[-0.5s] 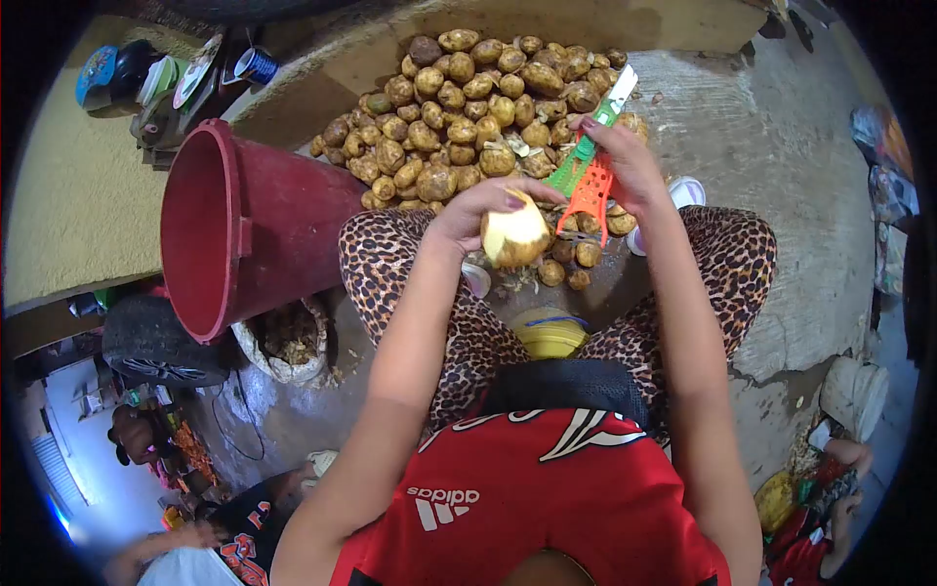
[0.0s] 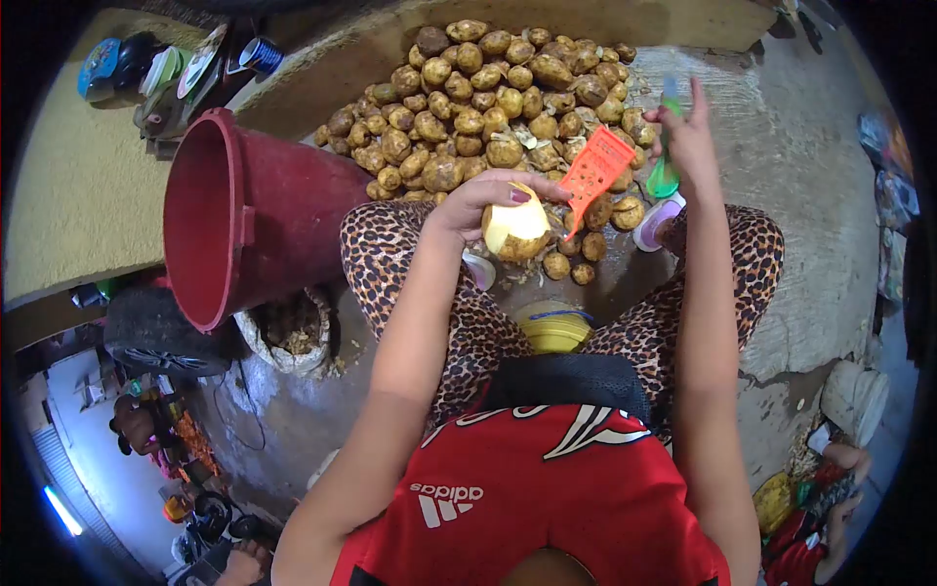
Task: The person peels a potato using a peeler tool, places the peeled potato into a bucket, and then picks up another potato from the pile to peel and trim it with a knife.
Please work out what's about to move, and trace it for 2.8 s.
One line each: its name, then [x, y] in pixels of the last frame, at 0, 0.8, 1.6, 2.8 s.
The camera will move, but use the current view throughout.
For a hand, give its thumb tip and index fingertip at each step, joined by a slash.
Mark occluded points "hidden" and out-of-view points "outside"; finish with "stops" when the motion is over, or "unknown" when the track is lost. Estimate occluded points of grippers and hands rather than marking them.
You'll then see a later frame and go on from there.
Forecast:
partly peeled potato: [515, 226] [507, 151] [522, 167] [517, 154]
orange plastic peeler: [591, 174] [595, 102] [561, 126] [571, 104]
green-handled knife: [668, 139] [632, 126] [602, 123] [611, 107]
left hand: [518, 198]/[559, 194] [478, 126]/[508, 129] [502, 135]/[510, 133] [493, 126]/[523, 125]
right hand: [667, 103]/[670, 85] [607, 81]/[597, 76] [562, 104]/[564, 91] [582, 84]/[586, 71]

